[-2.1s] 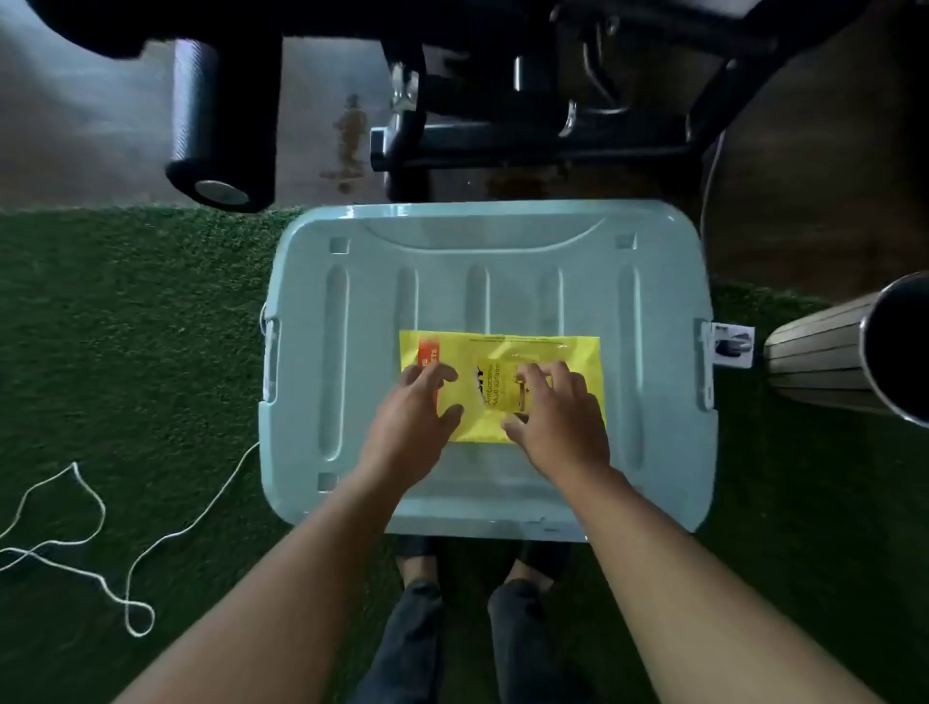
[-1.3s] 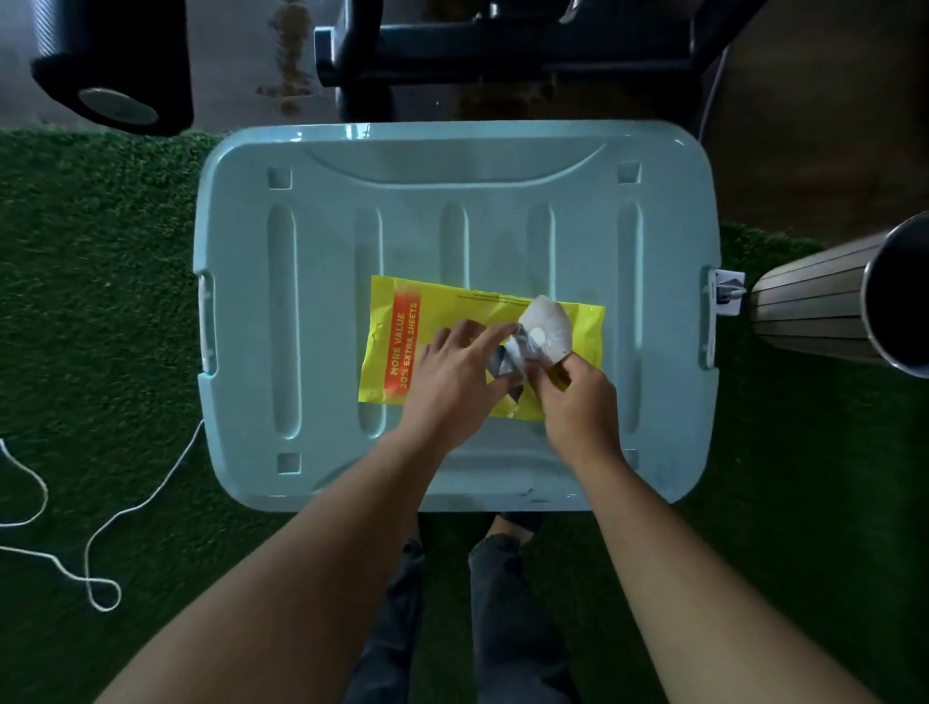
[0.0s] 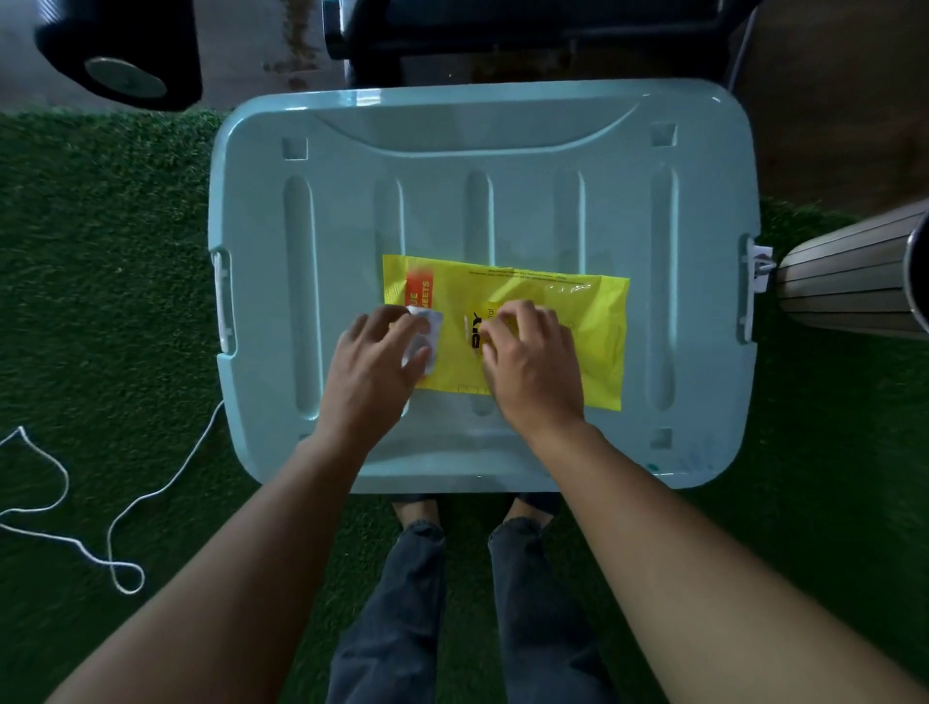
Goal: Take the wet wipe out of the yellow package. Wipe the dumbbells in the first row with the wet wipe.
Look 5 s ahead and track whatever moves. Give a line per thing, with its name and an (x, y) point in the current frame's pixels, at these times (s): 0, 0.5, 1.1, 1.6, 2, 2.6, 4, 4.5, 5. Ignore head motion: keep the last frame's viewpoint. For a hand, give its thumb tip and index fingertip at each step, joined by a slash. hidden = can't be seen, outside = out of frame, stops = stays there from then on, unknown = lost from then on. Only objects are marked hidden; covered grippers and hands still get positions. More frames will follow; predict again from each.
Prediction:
white wet wipe: (422, 337) (424, 345) (410, 339) (494, 346) outside hidden outside outside outside
left hand: (423, 350)/(419, 323) (423, 372)/(427, 326) (411, 349)/(416, 335) (492, 366)/(508, 329) unknown
right hand: (491, 352)/(491, 338) (481, 345)/(484, 310) (489, 340)/(493, 320) (627, 425)/(623, 434) outside unknown

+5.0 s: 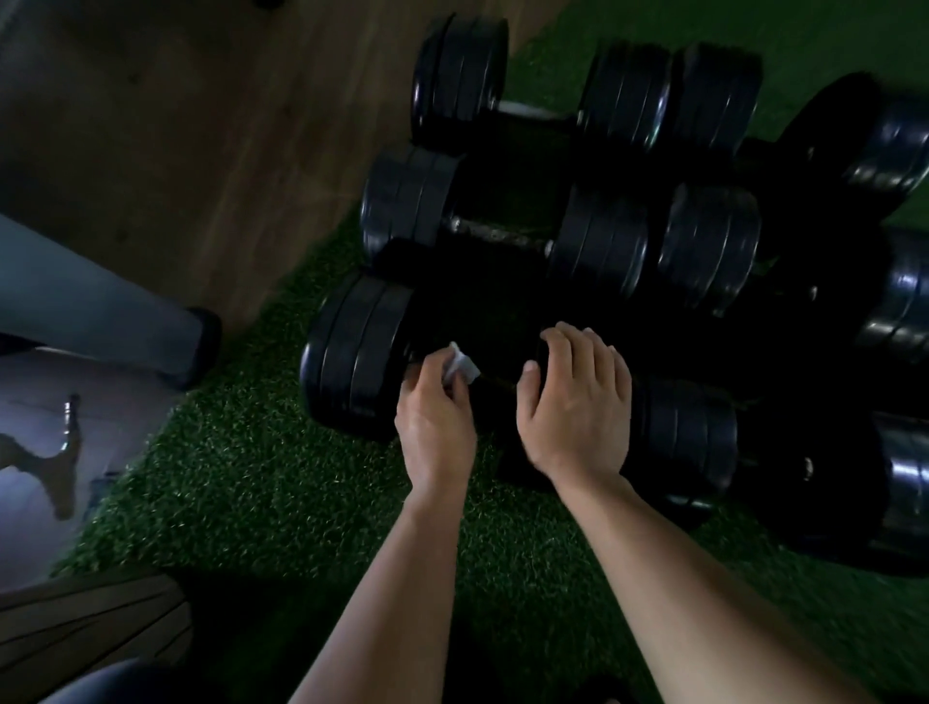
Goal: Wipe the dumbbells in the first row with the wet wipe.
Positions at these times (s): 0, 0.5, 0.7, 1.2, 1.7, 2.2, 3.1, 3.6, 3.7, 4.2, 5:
white wet wipe: (459, 366) (455, 383) (491, 387) (449, 382) (456, 389) (480, 399) (494, 399) (489, 396) (444, 383) (438, 378) (472, 372)
left hand: (452, 369)/(449, 346) (446, 381)/(449, 368) (479, 387)/(483, 377) (448, 383)/(452, 380) (460, 392)/(465, 389) (475, 395)/(475, 399) (490, 404)/(491, 403) (489, 401)/(490, 400) (449, 387)/(451, 382) (442, 384)/(443, 380) (463, 363)/(463, 358)

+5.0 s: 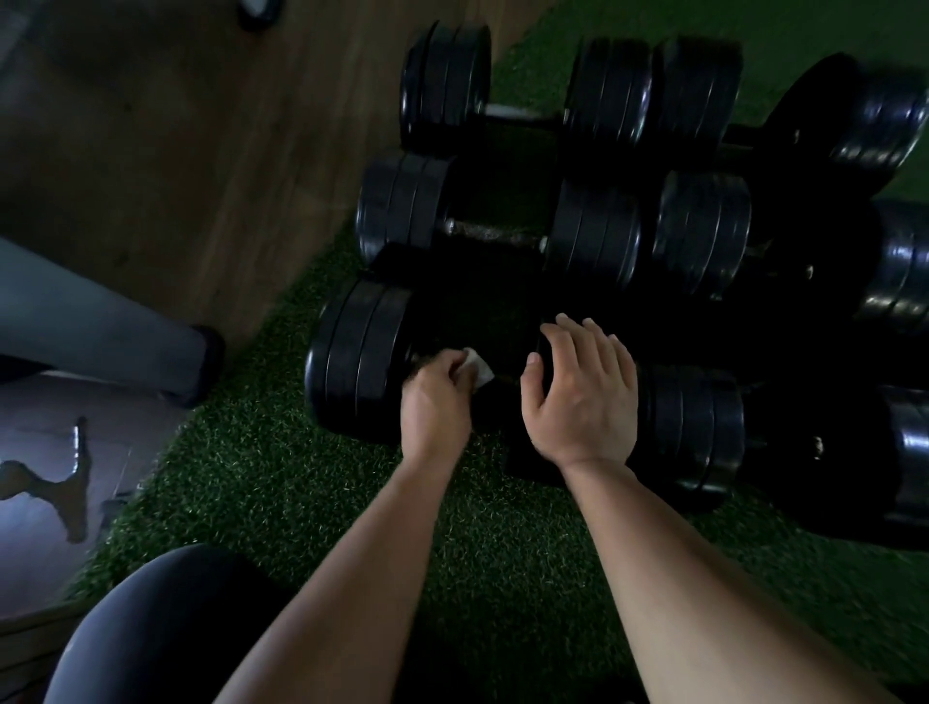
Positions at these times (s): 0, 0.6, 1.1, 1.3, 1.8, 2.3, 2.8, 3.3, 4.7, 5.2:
white wet wipe: (473, 369) (507, 387) (487, 379) (480, 379) (461, 380) (444, 394) (475, 393) (456, 392) (490, 365) (475, 361)
left hand: (463, 360)/(464, 356) (488, 376)/(491, 374) (478, 366)/(475, 361) (458, 357)/(449, 360) (453, 385)/(462, 374) (428, 410)/(432, 382) (465, 396)/(477, 394) (444, 376)/(445, 369) (487, 378)/(498, 365) (460, 360)/(471, 352)

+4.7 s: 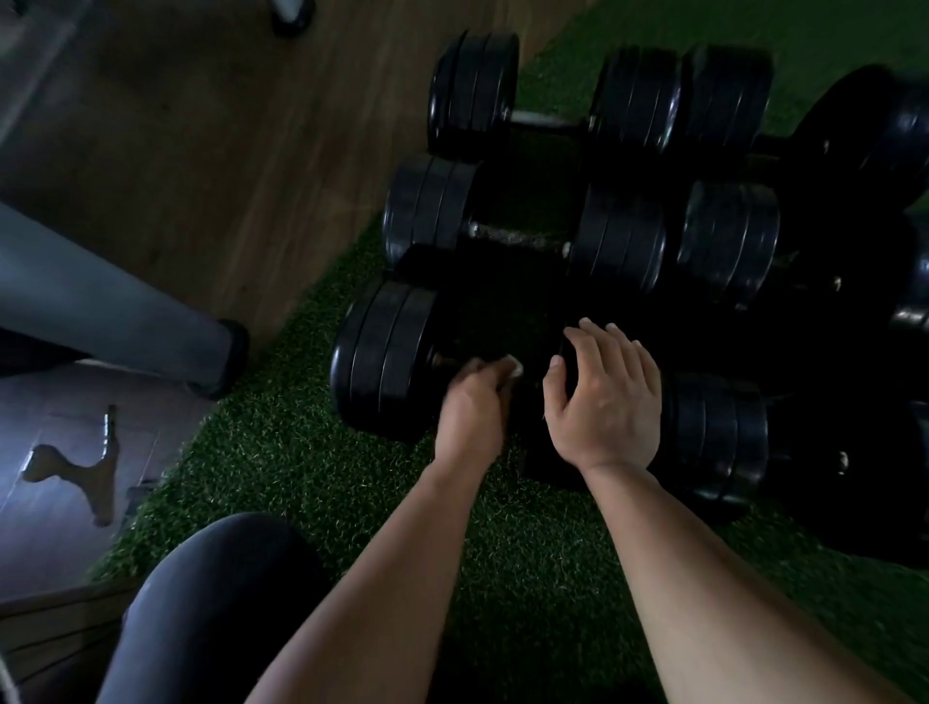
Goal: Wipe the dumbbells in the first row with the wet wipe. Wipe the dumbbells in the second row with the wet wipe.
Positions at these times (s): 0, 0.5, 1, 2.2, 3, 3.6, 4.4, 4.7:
white wet wipe: (511, 367) (496, 363) hidden (452, 384) (518, 385) (483, 334) (493, 272) (506, 239)
left hand: (508, 380)/(519, 367) (481, 361)/(492, 354) (468, 367)/(468, 354) (455, 397)/(453, 395) (521, 396)/(520, 400) (484, 330)/(462, 348) (497, 260)/(502, 252) (511, 226)/(522, 225)
right hand: (562, 357)/(578, 333) (562, 359)/(576, 332) (562, 359)/(576, 335) (563, 357)/(577, 333) (564, 357)/(579, 334) (562, 358)/(574, 335) (558, 354)/(568, 335) (568, 289)/(576, 285)

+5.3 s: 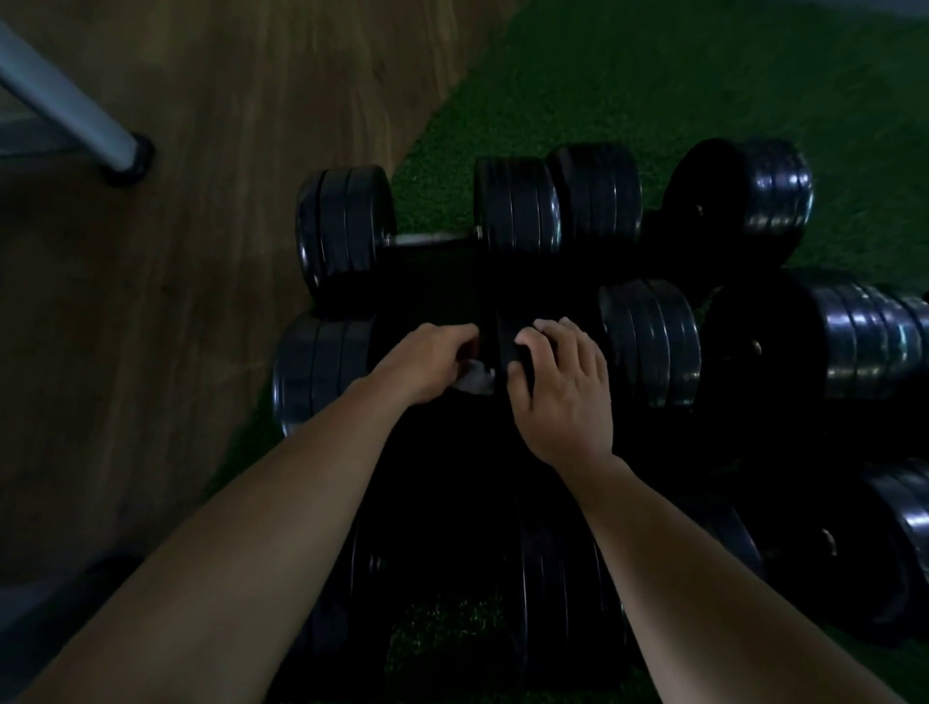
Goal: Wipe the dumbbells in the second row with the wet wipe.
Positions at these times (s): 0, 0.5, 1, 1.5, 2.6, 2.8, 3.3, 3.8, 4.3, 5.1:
white wet wipe: (473, 376) (477, 380) (480, 379) (469, 378) (461, 375) (460, 374) (460, 372) (446, 386) (432, 413) (443, 400)
left hand: (454, 362)/(463, 362) (476, 370)/(463, 378) (473, 371)/(482, 367) (452, 370)/(467, 370) (456, 375)/(469, 375) (451, 375)/(458, 375) (444, 367)/(453, 362) (444, 395)/(446, 380) (429, 409)/(422, 412) (444, 396)/(440, 397)
right hand: (519, 363)/(528, 340) (518, 343)/(528, 328) (521, 344)/(527, 326) (516, 341)/(521, 320) stops

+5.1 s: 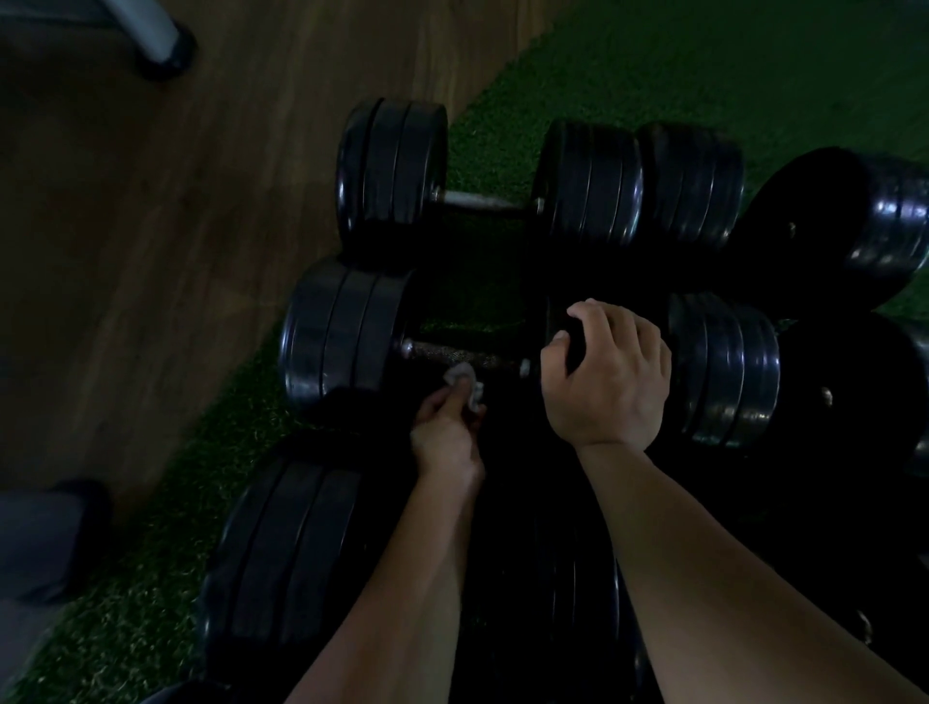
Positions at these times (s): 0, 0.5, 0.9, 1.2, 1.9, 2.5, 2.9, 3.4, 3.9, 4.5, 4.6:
white wet wipe: (464, 385) (435, 377) (437, 372) (507, 379) (440, 379) (492, 385) (504, 364) (508, 367) (513, 369) (451, 390) (446, 383)
left hand: (467, 381)/(462, 381) (444, 369)/(437, 374) (444, 374)/(436, 379) (510, 386)/(504, 394) (441, 379)/(435, 373) (483, 382)/(488, 376) (493, 361)/(501, 353) (458, 346)/(458, 344) (501, 369)/(521, 348) (453, 389)/(444, 380) (453, 386)/(441, 375)

